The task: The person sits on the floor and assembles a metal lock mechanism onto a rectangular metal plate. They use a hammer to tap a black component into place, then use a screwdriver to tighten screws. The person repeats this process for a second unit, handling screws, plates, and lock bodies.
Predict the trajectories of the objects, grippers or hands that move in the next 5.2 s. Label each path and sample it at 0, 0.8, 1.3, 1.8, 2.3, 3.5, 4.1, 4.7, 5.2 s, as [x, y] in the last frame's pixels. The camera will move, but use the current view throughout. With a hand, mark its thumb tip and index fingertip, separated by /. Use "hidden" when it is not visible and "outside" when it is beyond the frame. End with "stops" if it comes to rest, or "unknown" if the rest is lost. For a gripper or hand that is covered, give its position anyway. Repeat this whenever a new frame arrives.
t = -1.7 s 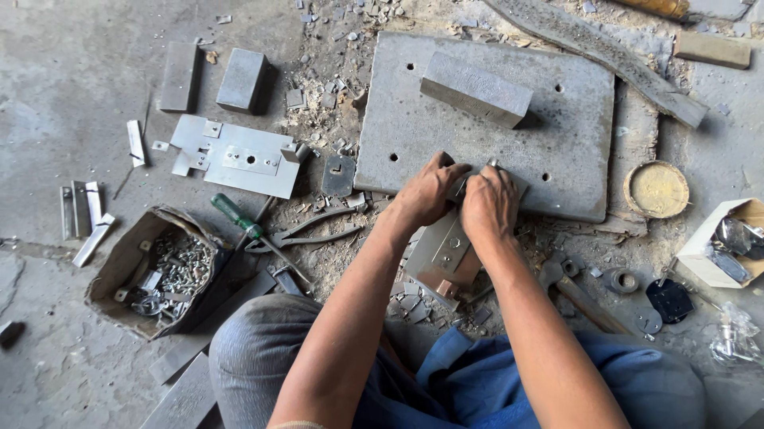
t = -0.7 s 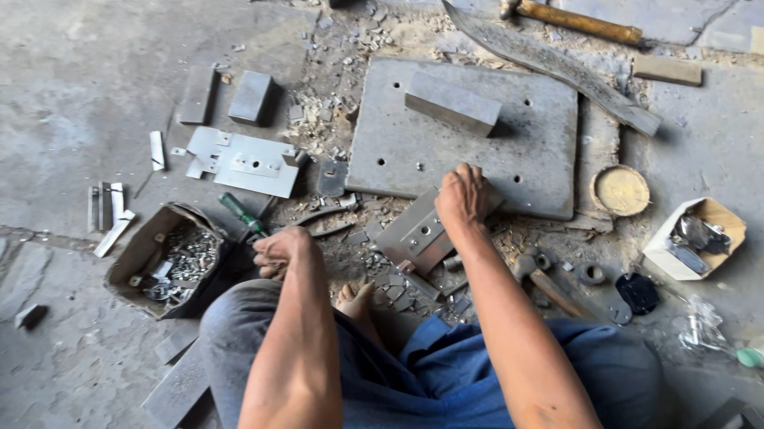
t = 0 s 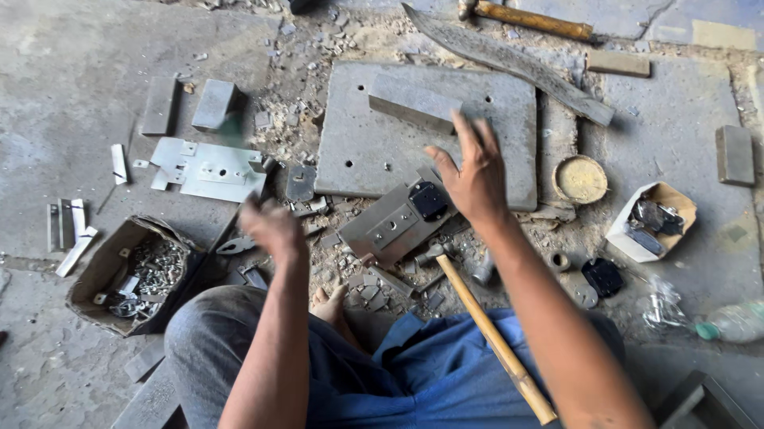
green-handled screwdriver: [296, 230] [530, 212] [513, 209] [452, 214] [449, 208] [443, 216] [445, 213] [448, 221] [456, 215]
rectangular metal plate with copper-colored patch: [396, 222] [420, 222] [408, 209] [405, 206] [404, 204] [406, 200] [410, 199] stops
black lock body: [427, 200] [433, 199] [423, 192] [418, 190] [415, 190] [420, 185] stops
left hand: [277, 215]/[267, 189] [435, 208]/[399, 198] [425, 199]/[398, 186] [415, 191]/[399, 180] [418, 188]/[402, 183] [426, 191]/[406, 183] stops
right hand: [429, 155]/[451, 117] [532, 230]/[540, 230] [518, 237]/[524, 229] [465, 248]/[471, 225] [465, 242]/[468, 218] [456, 246]/[461, 233] [468, 240]/[471, 217] [459, 246]/[464, 240] [469, 230]/[473, 231]

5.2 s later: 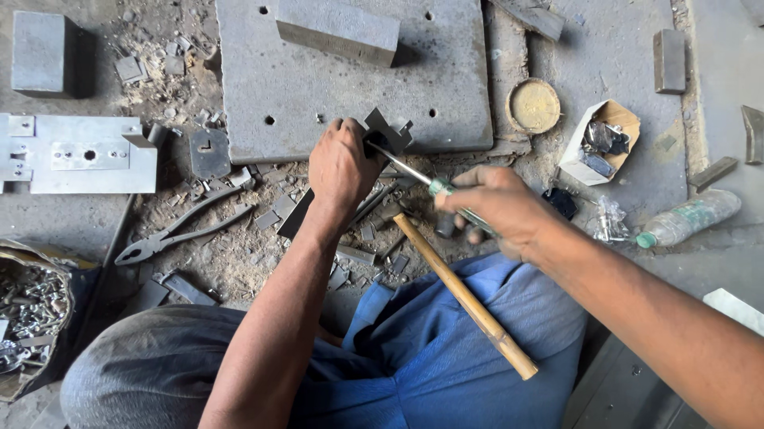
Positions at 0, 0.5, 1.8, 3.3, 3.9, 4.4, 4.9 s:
right hand: [444, 195]/[447, 195] [440, 196]/[444, 199] [448, 206]/[448, 181] [448, 190]/[455, 201] [448, 198]/[453, 200] [447, 200]/[452, 194] [454, 196]/[463, 200]

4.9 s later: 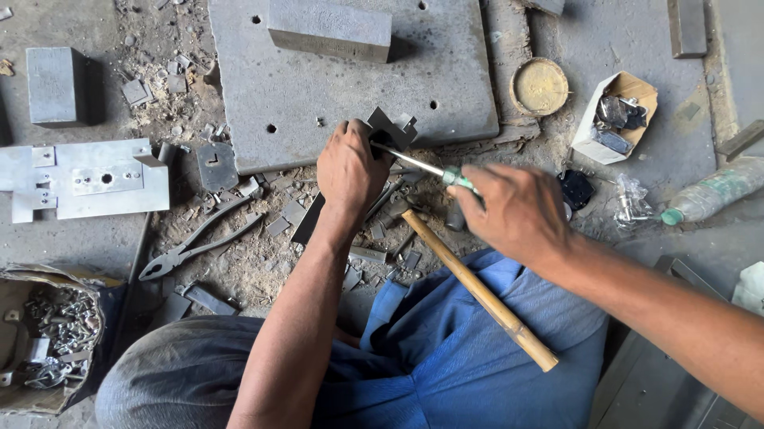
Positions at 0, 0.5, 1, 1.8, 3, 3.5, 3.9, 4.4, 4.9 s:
green-handled screwdriver: [439, 173] [437, 187] [444, 186] [448, 188] [423, 208] [439, 195] [446, 175] [452, 104] [432, 60]
rectangular metal plate with copper-colored patch: [370, 166] [372, 164] [371, 164] [359, 178] [361, 178] [360, 176] [360, 170] [386, 141] [378, 140]
black lock body: [380, 143] [382, 143] [381, 144] [369, 146] [370, 146] [371, 143] [368, 135] [381, 100] hidden
left hand: [389, 145]/[364, 140] [389, 145]/[363, 140] [391, 143]/[364, 143] [377, 140]/[350, 132] [378, 141]/[351, 133] [379, 139]/[350, 130] [370, 124]/[352, 126] [372, 93]/[336, 91] [412, 81]/[410, 81]
right hand: [457, 189]/[467, 191] [450, 190]/[451, 207] [449, 188]/[454, 204] [459, 202]/[463, 189] [436, 233]/[448, 204] [440, 198]/[443, 210] [459, 186]/[464, 183] [474, 111]/[475, 97] [435, 62]/[444, 35]

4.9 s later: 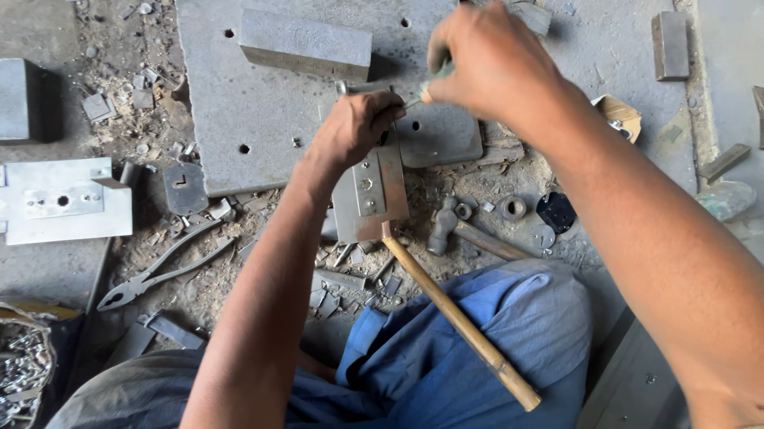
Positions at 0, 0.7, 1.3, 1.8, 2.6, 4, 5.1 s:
green-handled screwdriver: [424, 95] [421, 93] [418, 114] [402, 111] [527, 120] [391, 117] [416, 131]
rectangular metal plate with copper-colored patch: [368, 170] [367, 170] [380, 165] [371, 164] [404, 171] [425, 86] [425, 86]
black lock body: hidden hidden [362, 112] [351, 112] [397, 128] [418, 45] [418, 45]
rectangular silver metal plate: [59, 200] [59, 200] [59, 200] [59, 200] [59, 200] [27, 211] [349, 190]
left hand: [403, 111]/[401, 109] [394, 116]/[395, 115] [390, 132]/[398, 103] [384, 133]/[390, 97] [397, 151]/[398, 113] [63, 202]/[65, 211] [307, 194]/[313, 196]
right hand: [427, 98]/[436, 69] [415, 92]/[431, 68] [429, 86]/[445, 80] [438, 101]/[444, 105] [548, 134]/[548, 133] [389, 166]/[381, 141] [593, 132]/[581, 138]

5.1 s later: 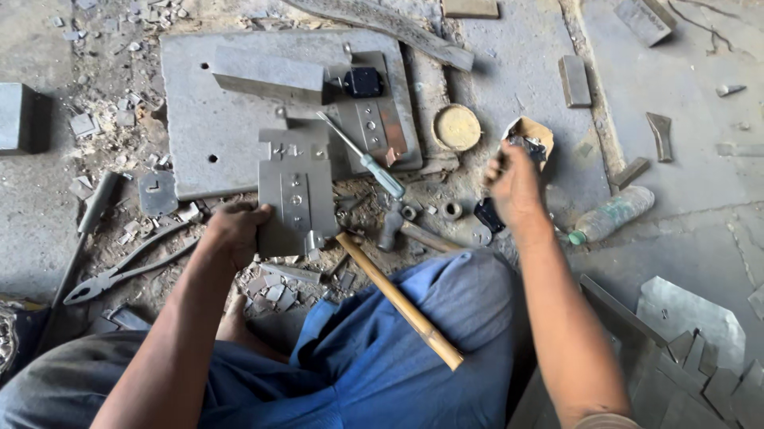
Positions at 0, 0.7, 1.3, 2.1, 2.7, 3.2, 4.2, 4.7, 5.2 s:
rectangular silver metal plate: [296, 191] [287, 216] [287, 216] [285, 208] [282, 206] [282, 207] [282, 208] [290, 204] [288, 214]
black lock body: [488, 214] [503, 227] [272, 175] [292, 173] [292, 175] [292, 176] [291, 176] [295, 172] [298, 174]
left hand: [264, 203]/[271, 207] [259, 196]/[241, 197] [288, 170]/[278, 158] [284, 196]/[277, 154] [283, 199]/[280, 156] [283, 199]/[280, 158] [282, 199]/[278, 158] [283, 193]/[280, 156] [289, 196]/[286, 156]
right hand: [498, 148]/[492, 154] [494, 240]/[522, 227] [301, 183]/[304, 182] [323, 170]/[318, 162] [329, 164]/[328, 156] [328, 165]/[327, 160] [317, 184]/[316, 178] stops

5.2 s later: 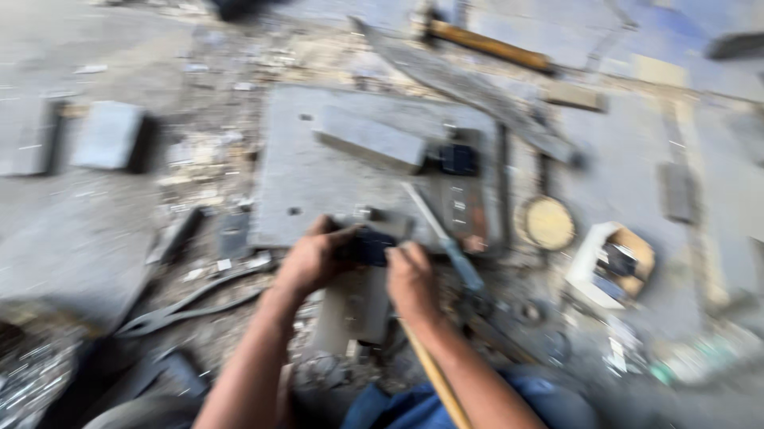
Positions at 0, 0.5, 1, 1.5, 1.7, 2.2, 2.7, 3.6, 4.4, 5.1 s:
rectangular silver metal plate: [356, 292] [351, 294] [347, 288] [347, 294] [346, 296] [341, 294] [337, 305] [331, 280] [330, 283] [322, 294]
black lock body: [370, 247] [365, 250] [362, 250] [362, 253] [363, 251] [360, 250] [352, 254] [347, 244] [347, 245] [328, 247]
left hand: [355, 266]/[360, 225] [352, 267]/[355, 227] [347, 270]/[352, 229] [345, 270]/[352, 232] [346, 273]/[349, 232] [344, 273]/[347, 232] [334, 268]/[343, 230] [335, 267]/[335, 223] stops
right hand: [391, 255]/[389, 254] [385, 260]/[384, 253] [381, 256]/[384, 250] [380, 259]/[385, 256] [381, 256]/[387, 253] [380, 257]/[387, 258] [371, 257]/[376, 255] [369, 249]/[374, 250] [371, 249]/[375, 249] [328, 240]/[327, 233]

